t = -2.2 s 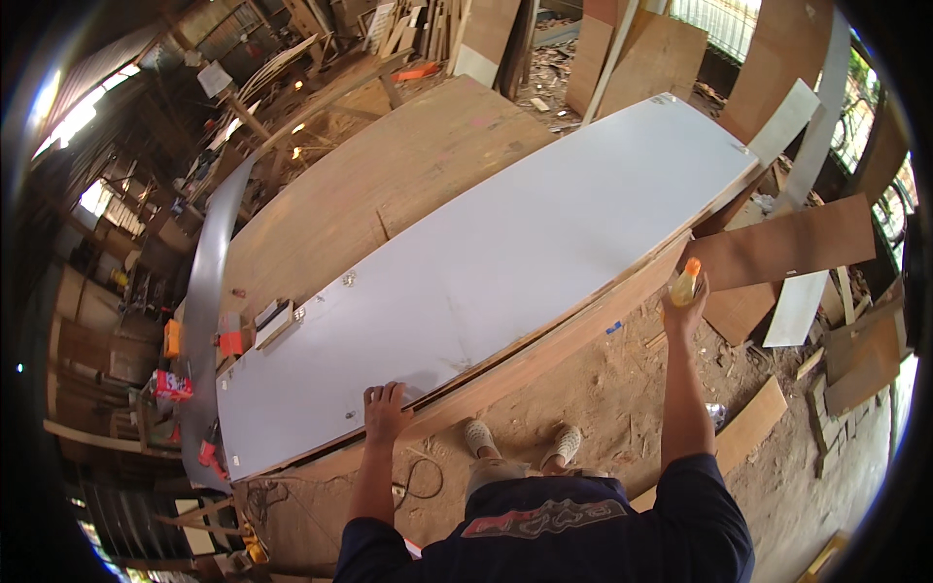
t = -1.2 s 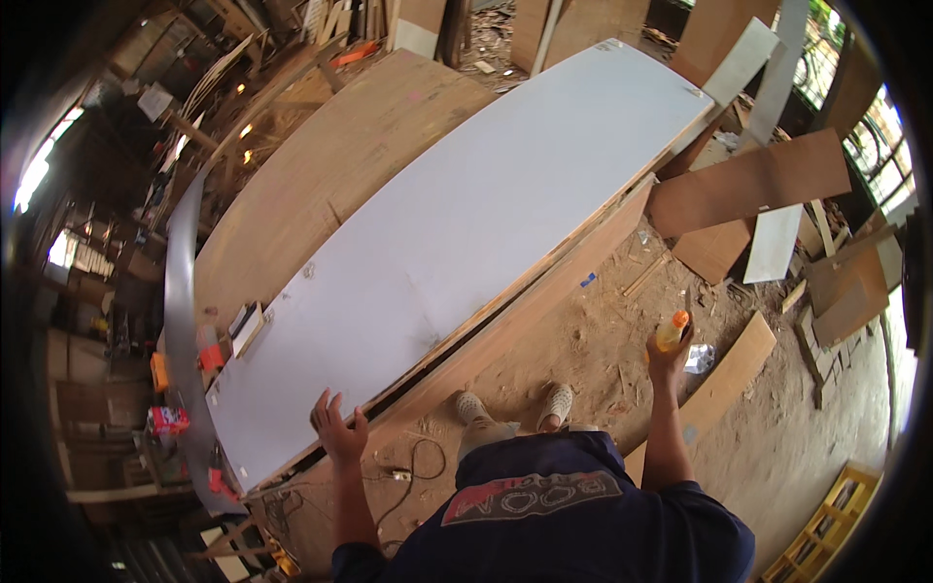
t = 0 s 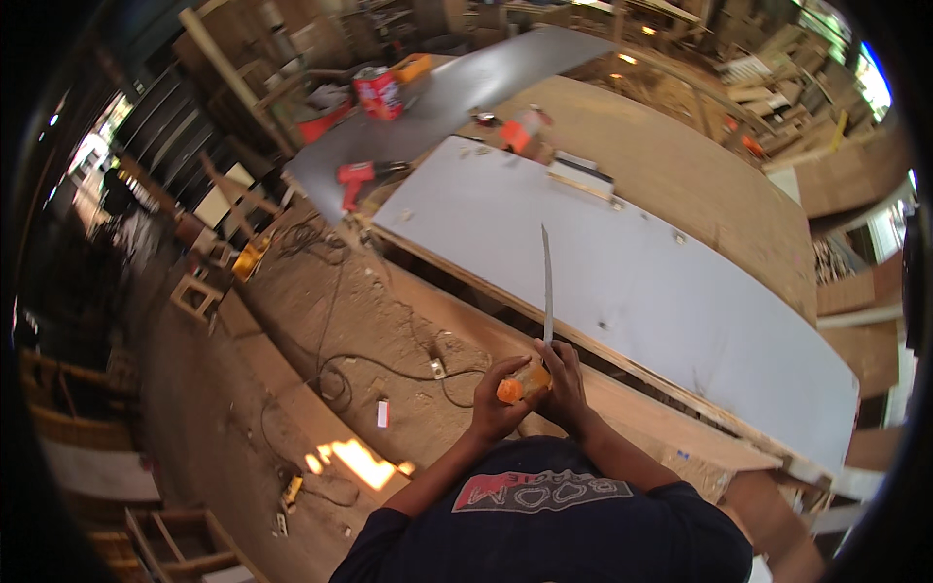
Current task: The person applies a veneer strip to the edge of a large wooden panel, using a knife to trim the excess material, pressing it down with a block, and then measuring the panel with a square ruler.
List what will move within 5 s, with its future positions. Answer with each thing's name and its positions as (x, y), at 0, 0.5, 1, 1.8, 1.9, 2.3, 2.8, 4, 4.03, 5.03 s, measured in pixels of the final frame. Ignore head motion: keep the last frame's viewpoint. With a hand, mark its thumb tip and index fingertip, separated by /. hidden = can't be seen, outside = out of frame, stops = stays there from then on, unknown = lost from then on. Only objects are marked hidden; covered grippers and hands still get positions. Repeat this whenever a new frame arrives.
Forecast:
plastic bottle with orange cap: (523, 385) (356, 334) (325, 233) (313, 133) (316, 126) (381, 116) (405, 140) (450, 119) (460, 122) (466, 107)
metal square ruler: (548, 284) (432, 258) (429, 192) (453, 140) (440, 135) stops
left hand: (540, 393)/(522, 358) (387, 356)/(364, 345) (345, 272)/(328, 264) (332, 174)/(330, 159) (336, 163)/(335, 149) (404, 140)/(405, 133) (419, 156)/(421, 144) (461, 130)/(454, 118) (469, 131)/(462, 118) (477, 158)/(480, 155)
right hand: (523, 382)/(534, 343) (428, 332)/(414, 297) (418, 232)/(402, 207) (429, 143)/(432, 135) (426, 139)/(431, 134) (425, 246)/(425, 255) (416, 249)/(423, 256) (466, 320)/(468, 326) (466, 323)/(469, 329) (427, 286)/(426, 293)

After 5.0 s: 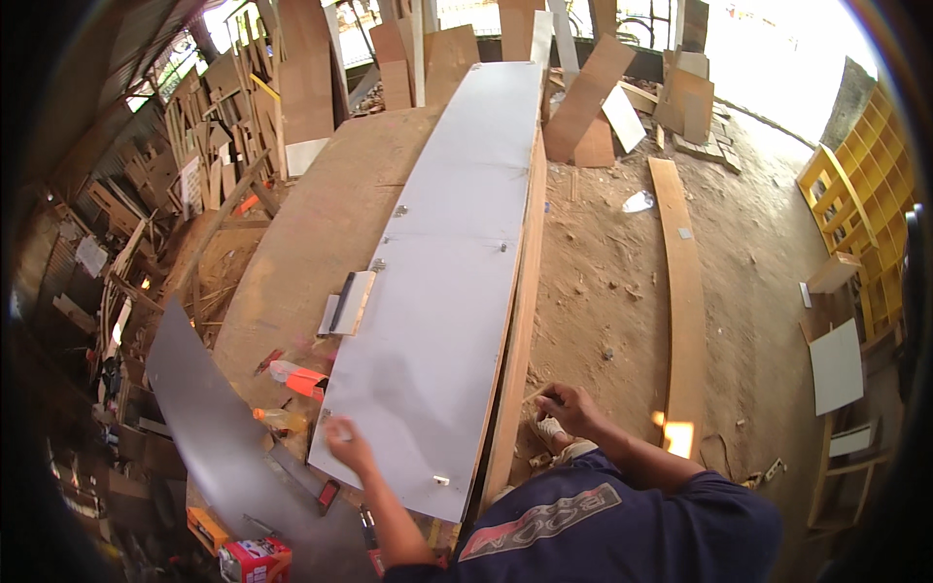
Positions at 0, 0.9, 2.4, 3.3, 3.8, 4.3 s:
left hand: (342, 418)/(337, 418) (526, 429)/(522, 427) (696, 462)/(694, 461) (789, 406)/(788, 404) (791, 327)/(790, 328) (795, 318)/(794, 318)
right hand: (538, 400)/(540, 405) (532, 387)/(516, 427) (719, 484)/(711, 461) (820, 431)/(792, 407) (797, 348)/(794, 331) (806, 325)/(804, 318)

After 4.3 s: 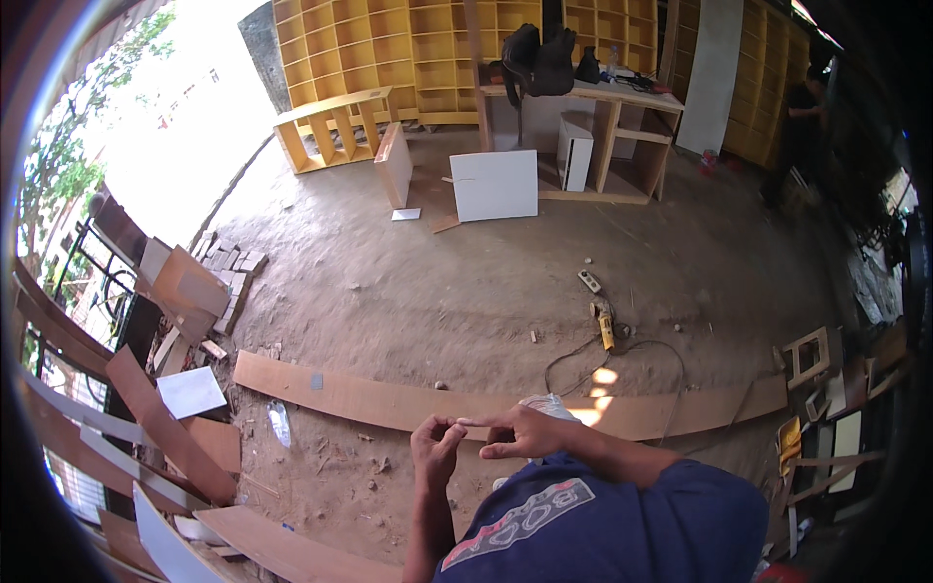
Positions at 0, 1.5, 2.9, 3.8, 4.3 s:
left hand: (460, 426)/(459, 424) (476, 260)/(478, 253) (305, 394)/(299, 394) (275, 510)/(276, 510) outside
right hand: (485, 458)/(466, 423) (506, 230)/(485, 259) (311, 389)/(298, 391) (227, 479)/(225, 486) (266, 565)/(268, 567)

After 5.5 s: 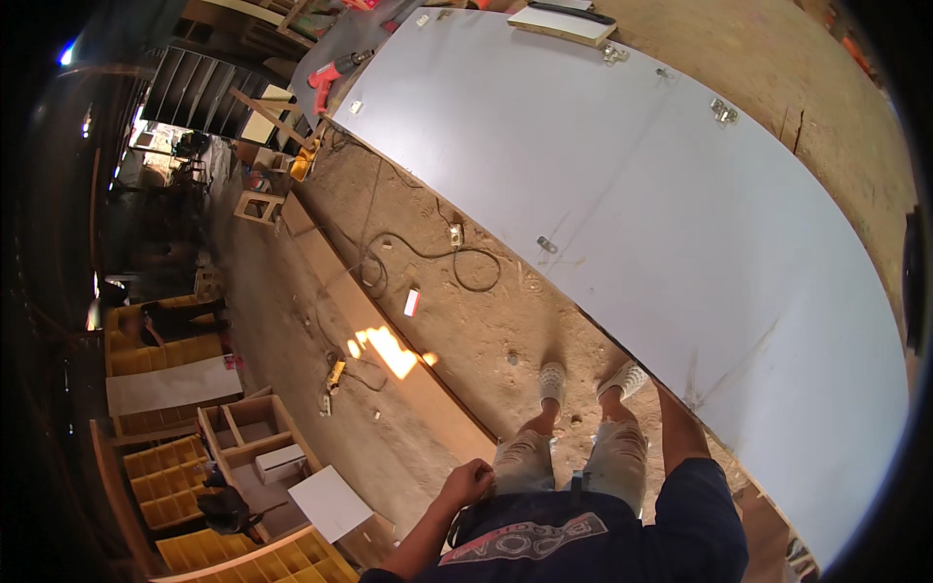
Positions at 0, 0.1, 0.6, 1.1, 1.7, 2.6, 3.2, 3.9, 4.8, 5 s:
large plywood panel with white face: (620, 336) (620, 336) (549, 314) (543, 396) (451, 572) hidden hidden hidden (290, 250) (380, 300)
left hand: (495, 475)/(489, 470) (494, 470)/(489, 465) (499, 413)/(496, 397) (517, 349)/(516, 342) (465, 511)/(459, 511) unknown
right hand: (662, 348)/(676, 332) (661, 350)/(675, 334) (630, 410)/(636, 405) (602, 506)/(615, 503) unknown

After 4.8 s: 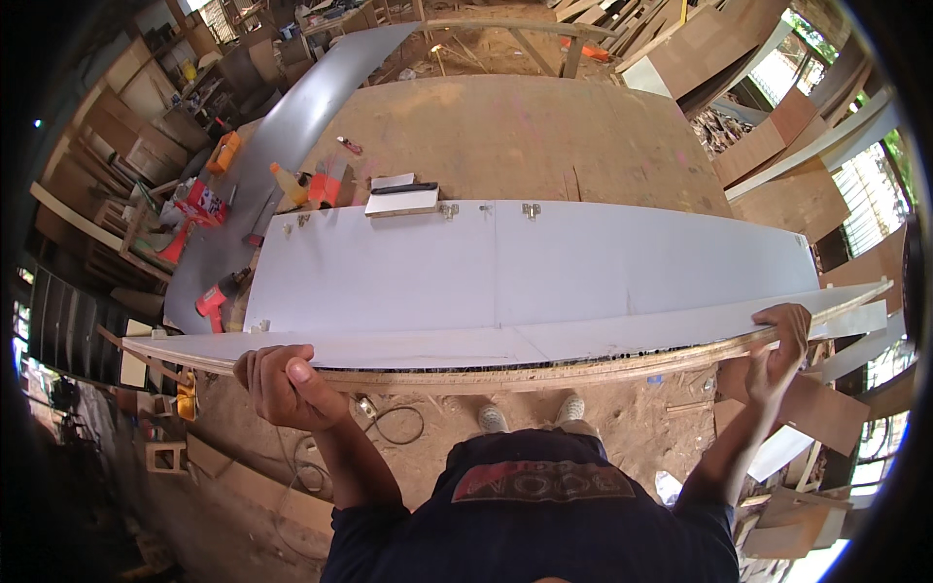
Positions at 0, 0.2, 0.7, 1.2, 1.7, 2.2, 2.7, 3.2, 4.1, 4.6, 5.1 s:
large plywood panel with white face: (510, 350) (517, 362) (518, 370) (519, 377) (521, 384) (527, 387) (524, 381) (531, 342) (527, 310) (526, 331) (519, 320)
left hand: (294, 359)/(303, 350) (293, 386)/(306, 386) (288, 404)/(303, 399) (291, 414)/(307, 407) (295, 422)/(309, 413) (297, 434)/(311, 416) (285, 440)/(305, 409) (313, 376)/(331, 357) (333, 318)/(272, 314) (386, 397)/(373, 389) (390, 395)/(382, 384)
right hand: (751, 327)/(763, 322) (710, 386)/(717, 358) (617, 417)/(614, 400) (440, 465)/(428, 433) (680, 428)/(660, 389) (714, 423)/(689, 395) (777, 391)/(782, 363) (814, 344)/(793, 350) (818, 315)/(812, 305) (765, 357)/(756, 352) (738, 366)/(726, 359)

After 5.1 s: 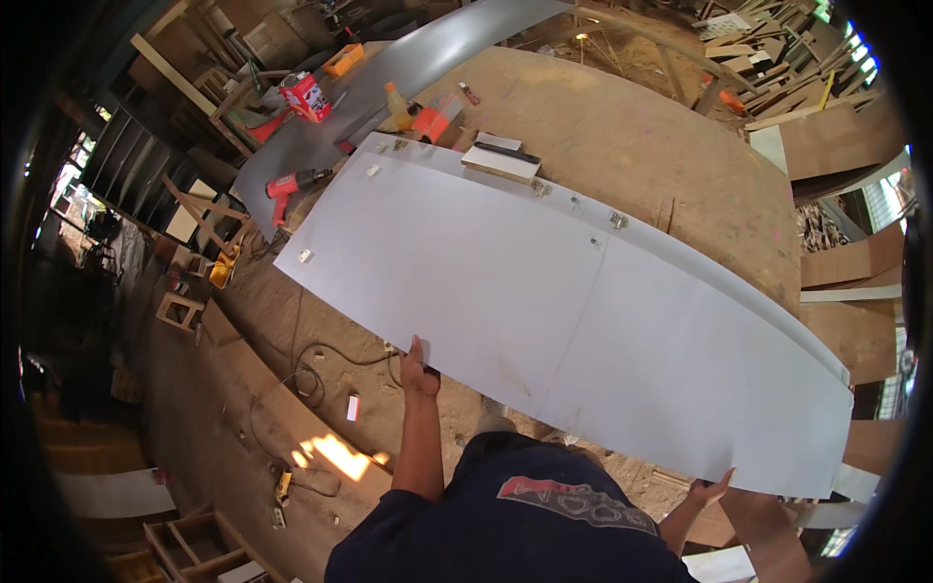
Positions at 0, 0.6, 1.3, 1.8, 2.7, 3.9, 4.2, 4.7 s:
large plywood panel with white face: (566, 321) (565, 312) (570, 300) (566, 301) (550, 308) stops
white pressing block with black edge: (501, 162) (501, 162) (501, 162) (501, 162) (501, 162) (539, 169) (555, 248) (675, 357)
left hand: (415, 335)/(413, 322) (413, 319)/(406, 304) (418, 299)/(421, 307) (424, 315)/(388, 314) (415, 358)/(403, 346) (357, 254)/(338, 238) (480, 227)/(474, 191) (450, 312)/(450, 271)
right hand: (736, 466)/(729, 453) (726, 462)/(720, 450) (716, 454)/(709, 446) (711, 449)/(722, 474) (566, 244)/(583, 232) (589, 168)/(608, 156) (568, 258)/(588, 247) (684, 352)/(706, 343)

